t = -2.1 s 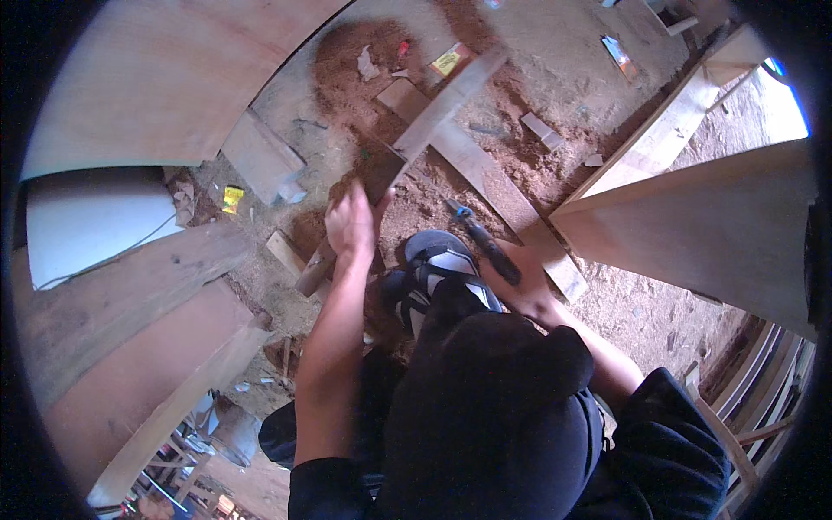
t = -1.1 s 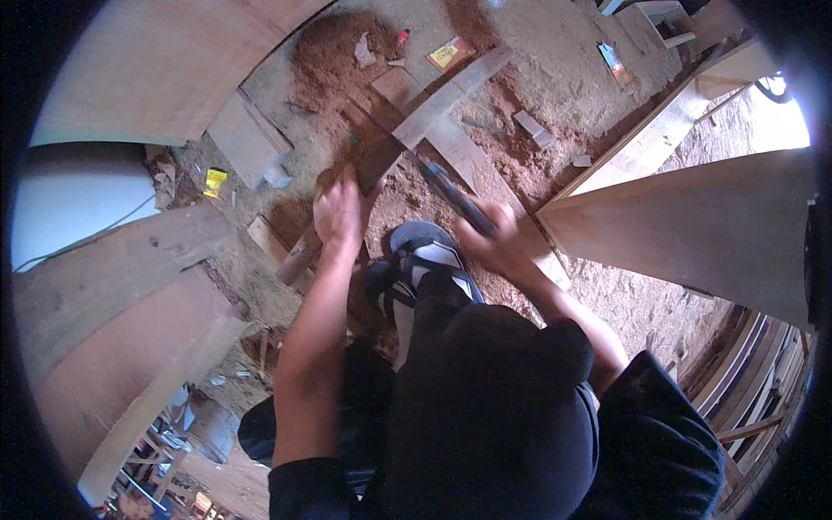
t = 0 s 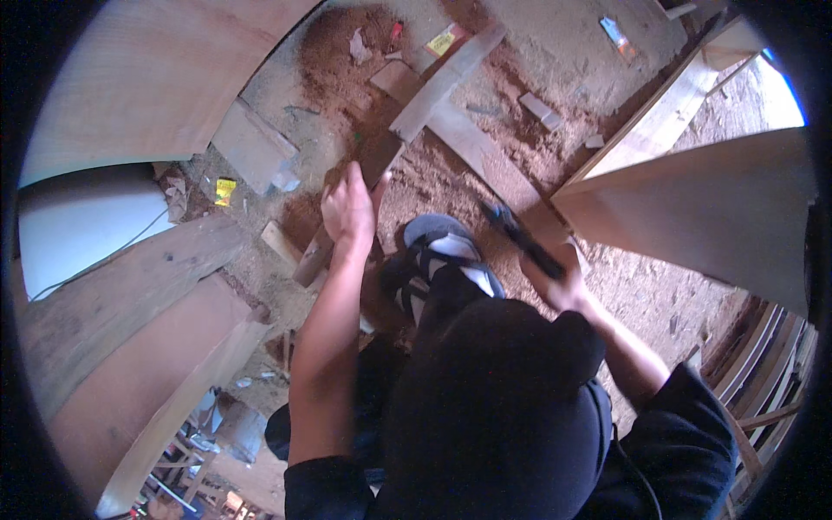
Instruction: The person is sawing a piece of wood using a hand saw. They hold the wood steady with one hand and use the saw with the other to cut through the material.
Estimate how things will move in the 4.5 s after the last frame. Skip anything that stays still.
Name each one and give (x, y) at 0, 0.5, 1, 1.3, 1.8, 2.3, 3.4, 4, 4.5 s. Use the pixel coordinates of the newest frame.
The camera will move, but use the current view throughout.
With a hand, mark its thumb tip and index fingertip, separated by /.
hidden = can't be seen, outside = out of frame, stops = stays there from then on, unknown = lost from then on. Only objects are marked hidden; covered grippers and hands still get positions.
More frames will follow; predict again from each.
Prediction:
hand saw with dark handle: (481, 203) (452, 176) (428, 143) (473, 195) (463, 180) (444, 159) (426, 143) (431, 161) (427, 146)
long curved piece of wood: (389, 139) (393, 139) (399, 136) (389, 140) (389, 141) (392, 138) (392, 142) (410, 162) (397, 144)
left hand: (383, 179)/(353, 176) (387, 174)/(357, 170) (388, 174)/(360, 172) (384, 179)/(356, 171) (385, 176)/(357, 169) (388, 175)/(360, 169) (390, 177)/(361, 170) (410, 191)/(381, 172) (396, 179)/(367, 168)
right hand: (511, 253)/(512, 252) (491, 229)/(493, 215) (482, 205)/(487, 191) (506, 249)/(502, 238) (505, 227)/(507, 224) (493, 209)/(497, 201) (489, 196)/(492, 191) (499, 228)/(507, 230) (480, 214)/(488, 211)

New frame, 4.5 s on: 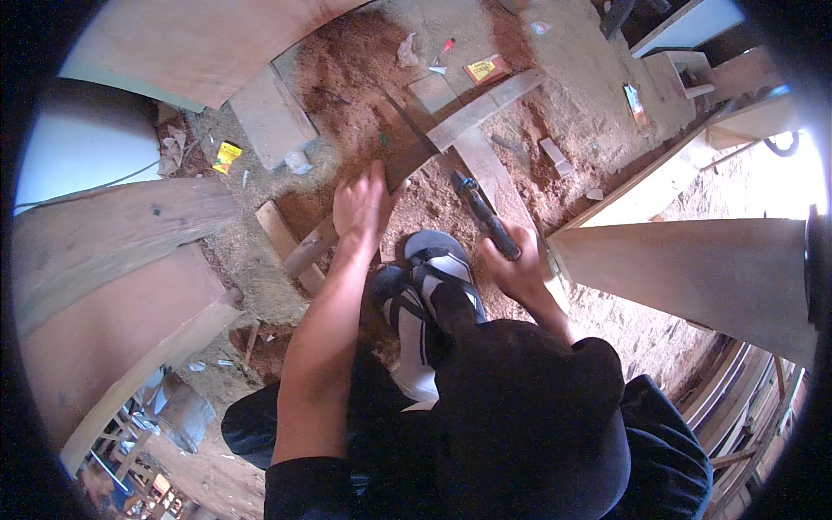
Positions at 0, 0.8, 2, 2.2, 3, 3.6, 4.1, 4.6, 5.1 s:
hand saw with dark handle: (449, 164) (465, 187) (462, 194) (453, 167) (462, 187) (472, 199) (469, 188) (450, 153) (479, 185)
long curved piece of wood: (412, 155) (429, 172) (424, 177) (422, 177) (414, 171) (417, 182) (414, 180) stops
left hand: (403, 189)/(376, 171) (411, 202)/(385, 176) (390, 180)/(384, 190) (393, 175)/(388, 186) (393, 179)/(384, 185) (395, 176)/(392, 193) (400, 173)/(394, 186) stops
right hand: (487, 239)/(493, 238) (499, 259)/(498, 262) (501, 266)/(505, 259) (498, 243)/(498, 244) (505, 256)/(510, 257) (500, 251)/(505, 245) (499, 230)/(504, 226) (509, 213)/(513, 222) (508, 212)/(509, 218)

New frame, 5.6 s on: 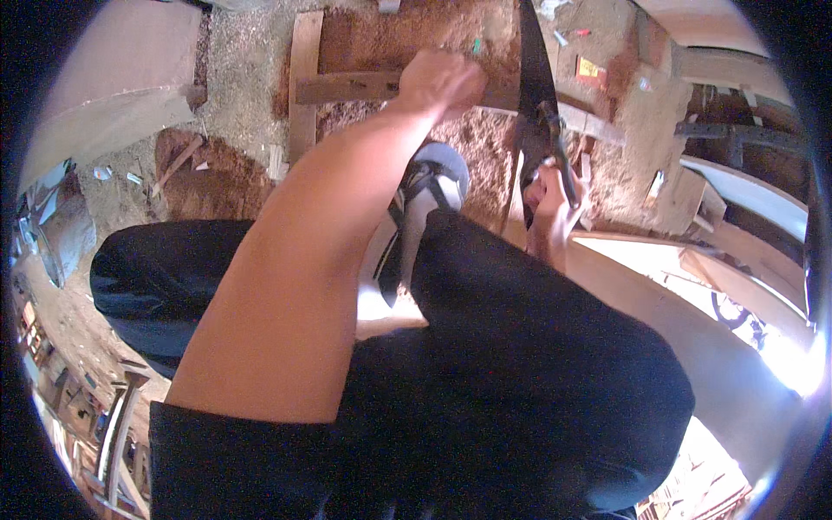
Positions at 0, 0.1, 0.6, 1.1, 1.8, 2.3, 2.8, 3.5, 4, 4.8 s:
hand saw with dark handle: (537, 101) (534, 144) (536, 100) (532, 150) (533, 168) (522, 195) (540, 179) (530, 191) (645, 182) (533, 157)
long curved piece of wood: (473, 91) (474, 95) (473, 97) (485, 105) (486, 119) (485, 110) (489, 98) (490, 106) (482, 101) (488, 107)
left hand: (468, 78)/(457, 79) (470, 92)/(460, 90) (469, 88)/(451, 96) (468, 87)/(455, 90) (466, 89)/(438, 91) (467, 80)/(437, 85) (477, 70)/(439, 71) (477, 80)/(442, 80) (472, 73)/(439, 76) (472, 78)/(439, 84)
right hand: (537, 191)/(533, 191) (536, 191)/(534, 196) (537, 182)/(543, 175) (522, 190)/(523, 190) (516, 232)/(510, 228) (506, 266)/(506, 272) (525, 246)/(524, 257) (517, 259)/(517, 263) (629, 267)/(616, 261) (515, 232)/(513, 239)

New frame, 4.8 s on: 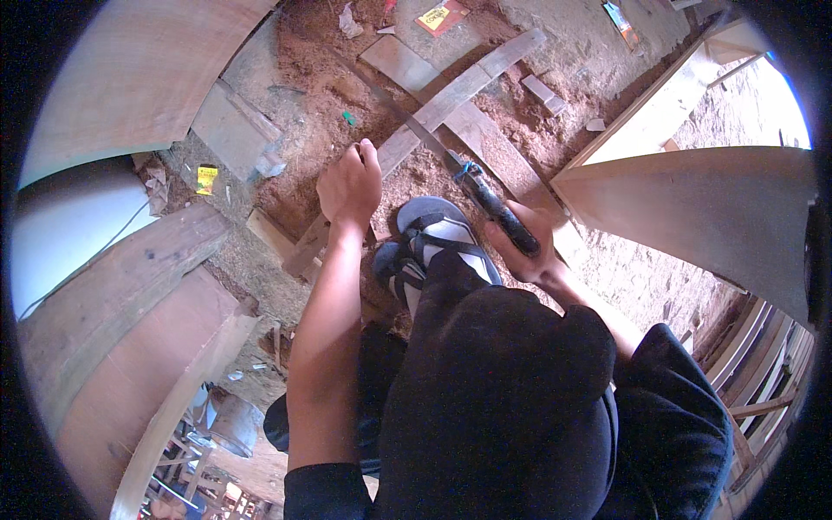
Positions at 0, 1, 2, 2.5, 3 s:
hand saw with dark handle: (445, 156) (438, 147) (453, 124) (432, 136) (432, 137)
right hand: (489, 229)/(499, 230) (475, 208)/(483, 211) (484, 211)/(497, 215) (472, 203)/(474, 202) (470, 204)/(472, 206)

